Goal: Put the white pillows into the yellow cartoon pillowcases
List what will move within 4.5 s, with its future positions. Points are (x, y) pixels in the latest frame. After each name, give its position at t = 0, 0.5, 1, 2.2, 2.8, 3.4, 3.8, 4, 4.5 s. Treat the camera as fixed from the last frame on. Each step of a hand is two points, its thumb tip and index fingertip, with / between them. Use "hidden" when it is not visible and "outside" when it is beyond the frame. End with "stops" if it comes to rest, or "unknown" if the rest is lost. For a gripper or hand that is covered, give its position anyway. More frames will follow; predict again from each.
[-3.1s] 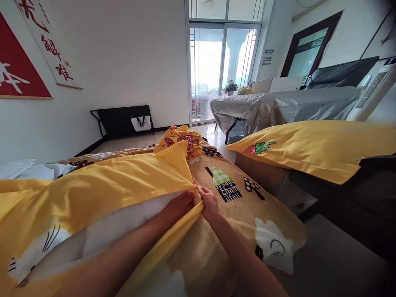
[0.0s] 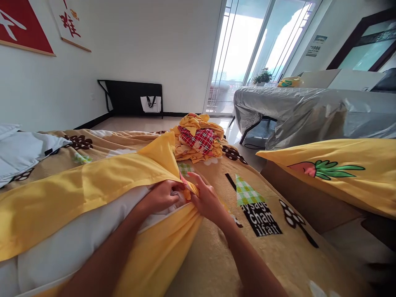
left hand: (177, 198)/(191, 191) (184, 189)/(189, 188) (182, 195)/(183, 201) (187, 187)/(190, 185) unknown
right hand: (195, 195)/(186, 176) (195, 196)/(190, 185) (193, 198)/(185, 199) (199, 200)/(194, 201) (200, 203)/(195, 202) (203, 203)/(197, 193) (200, 199)/(199, 201) (197, 193)/(193, 194) (192, 200)/(192, 193)

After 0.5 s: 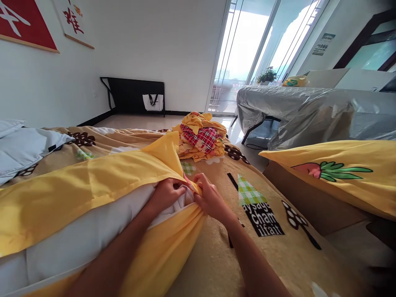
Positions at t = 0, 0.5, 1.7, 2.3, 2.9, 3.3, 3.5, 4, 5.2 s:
left hand: (186, 188)/(191, 187) (184, 193)/(185, 199) (189, 186)/(192, 183) unknown
right hand: (197, 195)/(192, 184) (195, 196)/(187, 198) (201, 199)/(195, 200) (202, 201)/(197, 201) (205, 201)/(199, 192) (202, 198)/(201, 200) (198, 192)/(195, 193) (193, 199)/(194, 191) (193, 186)/(195, 191)

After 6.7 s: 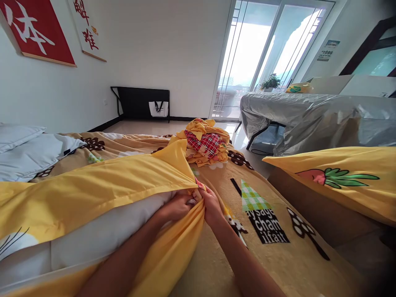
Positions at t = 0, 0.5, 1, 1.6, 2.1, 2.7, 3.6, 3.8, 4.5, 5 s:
yellow cartoon pillowcase: (96, 198) (101, 197) (101, 195) (104, 196) (102, 196) (100, 198) (99, 197) (97, 198) (98, 198) (102, 197)
left hand: (196, 204)/(201, 205) (200, 199)/(201, 190) (194, 200)/(199, 197) (192, 198)/(189, 201) (194, 199)/(191, 201) (192, 197)/(197, 196) (197, 198)/(203, 195) (195, 198)/(201, 194) (194, 199)/(197, 200) (191, 194)/(193, 194)
right hand: (197, 186)/(194, 184) (197, 185)/(193, 186) (196, 185)/(192, 189) (195, 186)/(195, 192) (194, 188)/(195, 194) (191, 190)/(193, 195) (192, 193)/(191, 200) (192, 194)/(194, 202) (192, 196)/(196, 207) (204, 187)/(208, 201)

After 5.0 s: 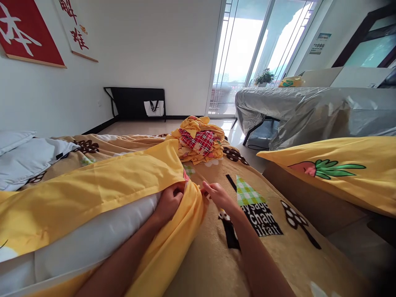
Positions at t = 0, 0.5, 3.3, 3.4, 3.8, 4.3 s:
yellow cartoon pillowcase: (93, 200) (92, 201) (102, 195) (100, 201) (90, 233) (19, 257)
white pillow: (90, 238) (89, 240) (81, 234) (79, 233) (69, 225) hidden
left hand: (185, 192)/(187, 192) (194, 205)/(197, 199) unknown
right hand: (198, 185)/(202, 198) (199, 199)/(199, 198) (196, 199)/(196, 197) unknown

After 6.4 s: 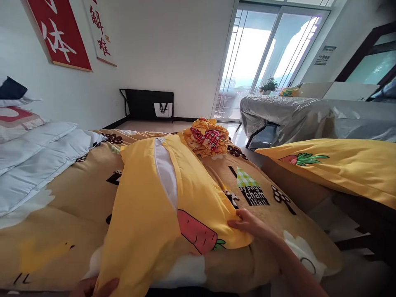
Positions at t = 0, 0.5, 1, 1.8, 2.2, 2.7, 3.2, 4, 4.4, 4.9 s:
yellow cartoon pillowcase: (162, 202) (157, 201) (155, 207) (158, 200) (156, 201) (158, 201) stops
white pillow: (168, 181) (160, 175) (159, 176) (161, 174) (160, 174) (162, 176) (162, 178) stops
right hand: (229, 221)/(231, 219) (224, 217)/(222, 216) (183, 250)/(173, 235) (191, 231)/(184, 223) (191, 234)/(186, 228) (181, 236)/(175, 228) (177, 237)/(176, 239) (189, 237)/(188, 239) (194, 243)/(192, 245) (189, 254)/(181, 246)

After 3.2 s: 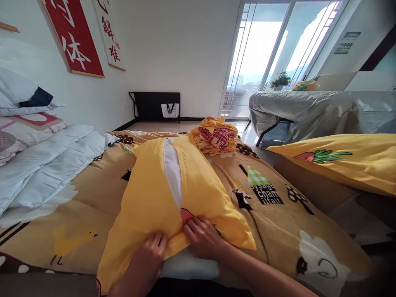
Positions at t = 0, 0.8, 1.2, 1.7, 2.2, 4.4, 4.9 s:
yellow cartoon pillowcase: (170, 198) (170, 201) (171, 202) (171, 200) (170, 200) (171, 181) (155, 190)
white pillow: (173, 176) (174, 177) (174, 177) (174, 177) (174, 177) (182, 177) (139, 149)
left hand: (150, 257)/(163, 248) (167, 250)/(175, 250) (172, 245)/(177, 241) (180, 246)/(183, 244) (171, 241)/(175, 240) unknown
right hand: (189, 232)/(188, 234) (201, 232)/(200, 234) (206, 238)/(205, 240) (202, 248)/(193, 240) (193, 236)/(188, 240) (186, 115)/(185, 124) (235, 120)/(234, 129)

